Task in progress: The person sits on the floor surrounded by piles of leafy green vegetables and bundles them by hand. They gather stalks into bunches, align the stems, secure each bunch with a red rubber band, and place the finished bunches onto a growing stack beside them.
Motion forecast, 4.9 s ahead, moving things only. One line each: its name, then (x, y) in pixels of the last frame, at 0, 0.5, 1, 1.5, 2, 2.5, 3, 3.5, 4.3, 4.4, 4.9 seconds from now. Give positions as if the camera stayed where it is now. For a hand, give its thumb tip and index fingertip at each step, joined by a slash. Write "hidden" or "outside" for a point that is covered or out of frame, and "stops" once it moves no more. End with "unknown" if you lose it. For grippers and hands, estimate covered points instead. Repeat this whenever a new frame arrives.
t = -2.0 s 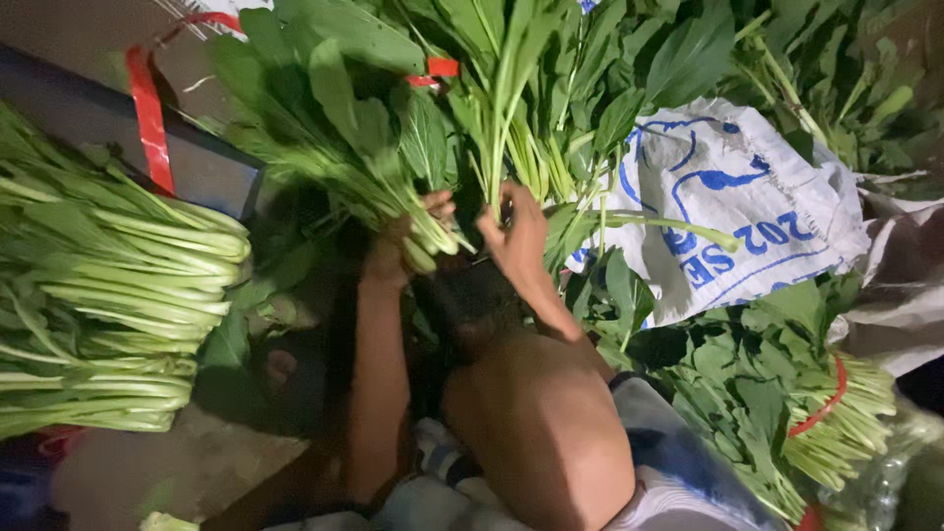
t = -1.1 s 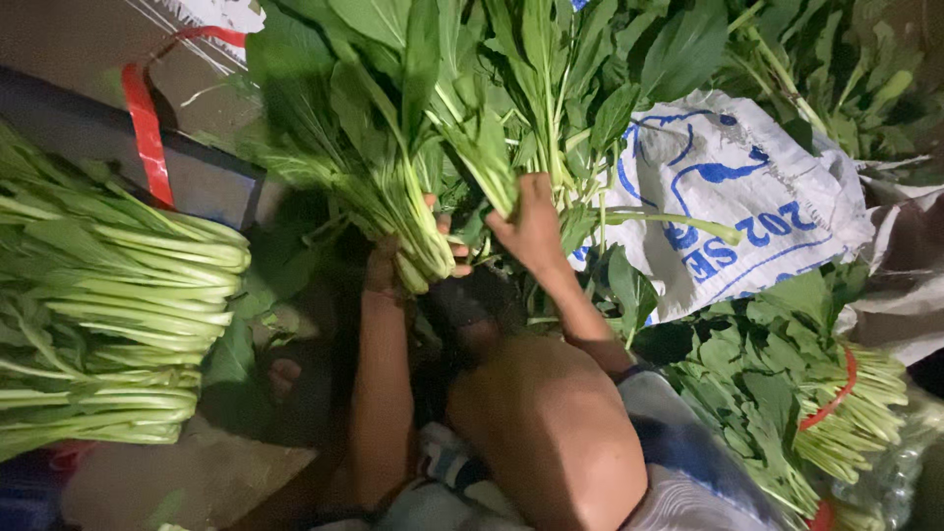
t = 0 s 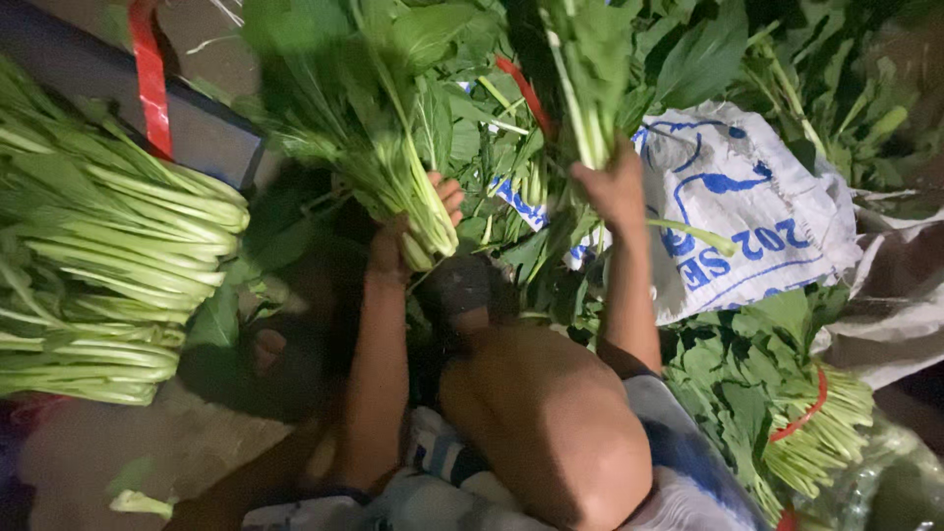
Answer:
bunch of leafy greens: (372, 136) (380, 139) (391, 158) (360, 144) (356, 139) (355, 137) (361, 142) (363, 139) (346, 122) (341, 105) (361, 54)
left hand: (403, 214)/(435, 177) (430, 216)/(457, 163) (429, 232)/(454, 179) (371, 240)/(426, 186) (376, 231)/(426, 189) (403, 209)/(437, 175) (399, 205)/(443, 166) (384, 215)/(434, 171) (384, 206)/(425, 166) (407, 195)/(455, 164) (433, 163)/(436, 137)
right hand: (569, 165)/(597, 137) (585, 182)/(635, 137) (471, 222)/(485, 178) (664, 181)/(663, 165) (893, 193)/(909, 190) (479, 217)/(486, 189) (483, 205)/(506, 190) (515, 220)/(517, 212) (703, 144)/(753, 132) (614, 139)/(655, 117) (447, 191)/(420, 114)

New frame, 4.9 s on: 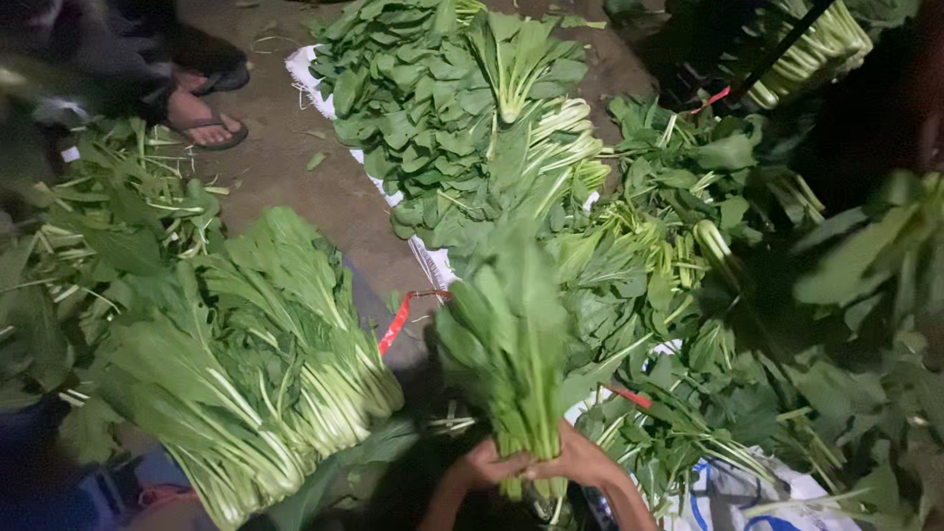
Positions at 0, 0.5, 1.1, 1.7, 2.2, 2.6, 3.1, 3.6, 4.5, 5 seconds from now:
bunch of leafy greens: (513, 354) (556, 432) (541, 294) (289, 310) (288, 321) (268, 320) (299, 339) stops
left hand: (525, 450)/(532, 432) (511, 396)/(498, 389) (547, 345)/(530, 335) (318, 371)/(322, 397) (334, 379)/(332, 360) (337, 388)/(340, 367) (312, 398)/(321, 363) (323, 391)/(338, 374) (510, 287)/(489, 274) (631, 264)/(569, 241)
right hand: (533, 473)/(528, 408) (563, 439)/(574, 424) (546, 377)/(558, 365) (339, 387)/(343, 346) (337, 415)/(365, 356) (331, 424)/(346, 371) (508, 473)/(519, 442) outside (680, 298)/(677, 312) (631, 291)/(647, 312)

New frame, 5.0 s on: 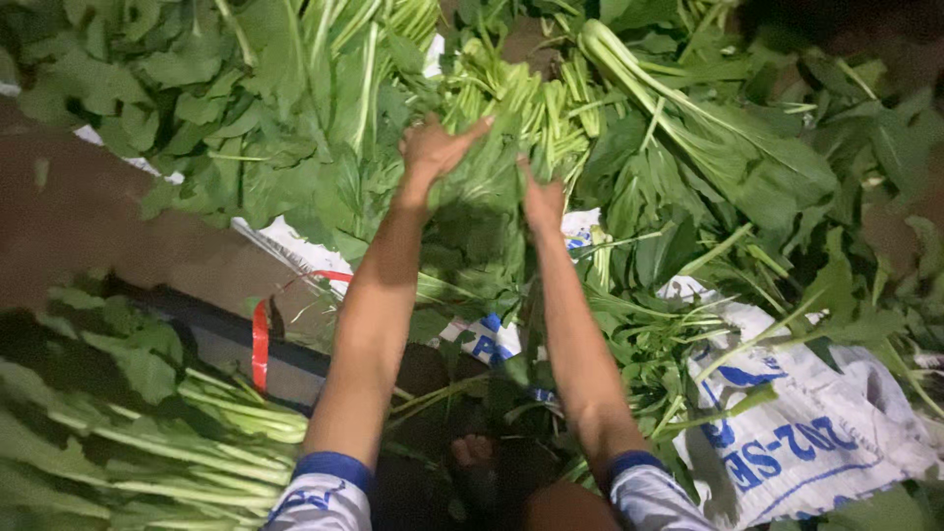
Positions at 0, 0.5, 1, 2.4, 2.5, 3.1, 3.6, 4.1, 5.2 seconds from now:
loose heap of leafy greens: (494, 162) (496, 287) (514, 310) (493, 330) stops
bunch of leafy greens: hidden hidden hidden (469, 340) (470, 339) (449, 340) (391, 339) (418, 326) (431, 327)
left hand: (503, 106)/(426, 97) (515, 229)/(471, 207) (532, 260)/(506, 251) (491, 382)/(459, 388) (523, 393)/(475, 389) (519, 400)/(553, 396) (465, 386)/(448, 361) (487, 389)/(486, 367) (486, 373)/(504, 358)
right hand: (519, 140)/(554, 148) (549, 296)/(545, 294) (555, 320)/(535, 311) (542, 454)/(537, 432) (577, 482)/(576, 453) (548, 454)/(550, 433) (563, 367)/(568, 355) (559, 392)/(557, 334) (507, 374)/(531, 346)

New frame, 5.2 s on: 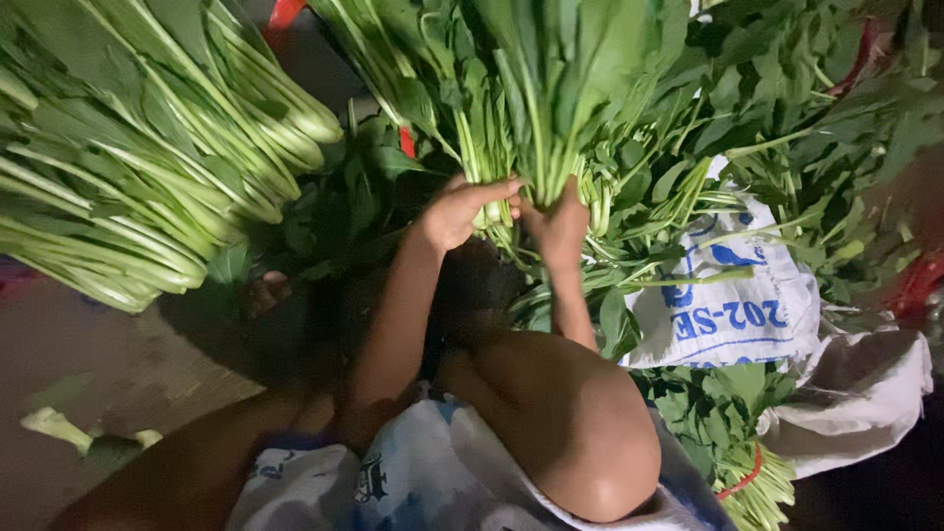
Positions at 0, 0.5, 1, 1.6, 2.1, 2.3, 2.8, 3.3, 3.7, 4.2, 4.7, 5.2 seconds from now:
bunch of leafy greens: (465, 111) (493, 111) (489, 116) (552, 114) (535, 87) (544, 54) (550, 121) (549, 92) (541, 91) (640, 78) (632, 39) outside
leafy stalks with thick pale stems: (361, 44) (361, 44) (361, 44) (361, 44) (361, 44) (361, 44) outside (525, 78) hidden hidden hidden hidden
left hand: (511, 183)/(524, 180) (526, 198)/(552, 161) (564, 217)/(573, 194) (557, 210)/(562, 209) (561, 217)/(582, 175) (571, 212)/(594, 170) (578, 238)/(596, 187) (550, 168)/(578, 200) (546, 171)/(575, 170) (592, 208)/(611, 212) (574, 224)/(552, 216) (172, 179)/(156, 150)
right hand: (511, 198)/(544, 182) (646, 236)/(628, 216) (654, 264)/(674, 223) (588, 229)/(601, 189) (795, 157)/(806, 110) (416, 109)/(418, 72) outside (559, 212)/(590, 144) (591, 179)/(577, 173) (620, 159)/(606, 165) (579, 168)/(562, 159) outside

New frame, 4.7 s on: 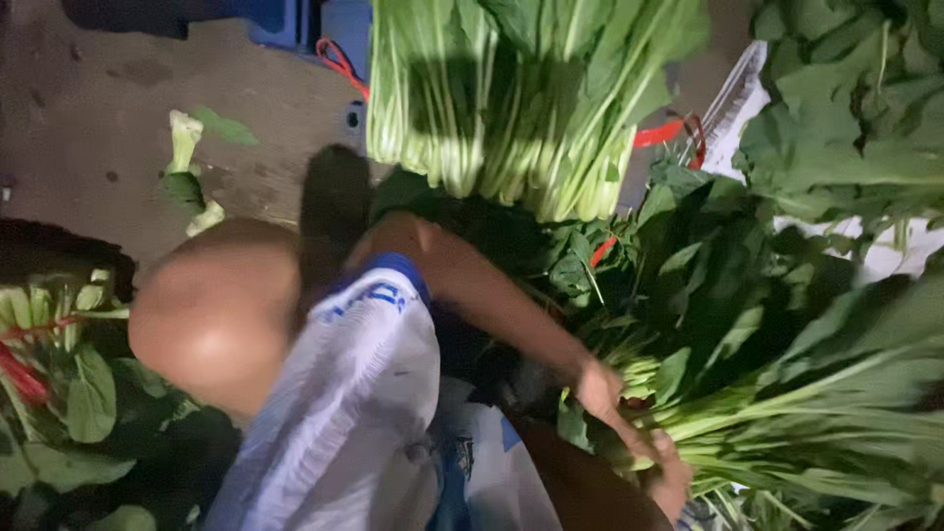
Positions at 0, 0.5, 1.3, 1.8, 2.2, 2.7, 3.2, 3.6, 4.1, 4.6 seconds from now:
bunch of leafy greens: (797, 406) (888, 367) (499, 122) (439, 74) (414, 44) (426, 104) stops
small bunch of leafy greens: hidden hidden hidden hidden hidden hidden (590, 363) (590, 363) (553, 302) (548, 330)
left hand: (634, 455)/(615, 428) (503, 186)/(519, 168) (432, 211)/(445, 198) (475, 186)/(480, 183) (448, 178)/(446, 171) (434, 177)/(479, 168) (439, 178)/(479, 164) (542, 323)/(550, 310) (538, 339)/(529, 341) (515, 355)/(523, 360)
right hand: (672, 425)/(657, 403) outside/(866, 366) (458, 184)/(539, 191) (407, 231)/(488, 198) (378, 229)/(436, 201) (438, 207)/(496, 183) (569, 459)/(569, 456) (512, 413)/(520, 408) (511, 466)/(514, 454) (535, 434)/(543, 418)

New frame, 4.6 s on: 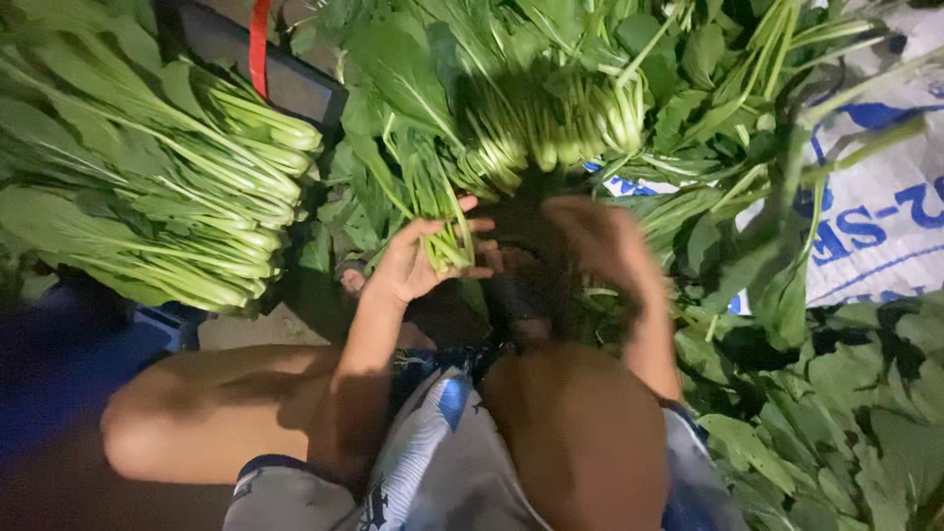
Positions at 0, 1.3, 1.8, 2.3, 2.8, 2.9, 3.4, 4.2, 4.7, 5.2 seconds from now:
small bunch of leafy greens: (416, 177) (449, 108) (456, 106) (437, 107) (438, 108) (446, 107) (488, 73) (464, 89) (454, 95) (465, 125)
left hand: (438, 222)/(474, 205) (510, 182)/(529, 194) (488, 163)/(517, 164) (466, 158)/(486, 142) (492, 140)/(499, 133) (511, 145)/(518, 139) (569, 132)/(555, 127) (538, 114)/(548, 99) (508, 138)/(532, 123) (555, 181)/(600, 164)
right hand: (568, 222)/(559, 204) (617, 238)/(630, 218) (620, 76)/(613, 44) (662, 116)/(700, 95) (636, 100)/(645, 79) (651, 101)/(659, 81) (578, 141)/(613, 108) (624, 83)/(647, 55) outside (560, 229)/(575, 162)

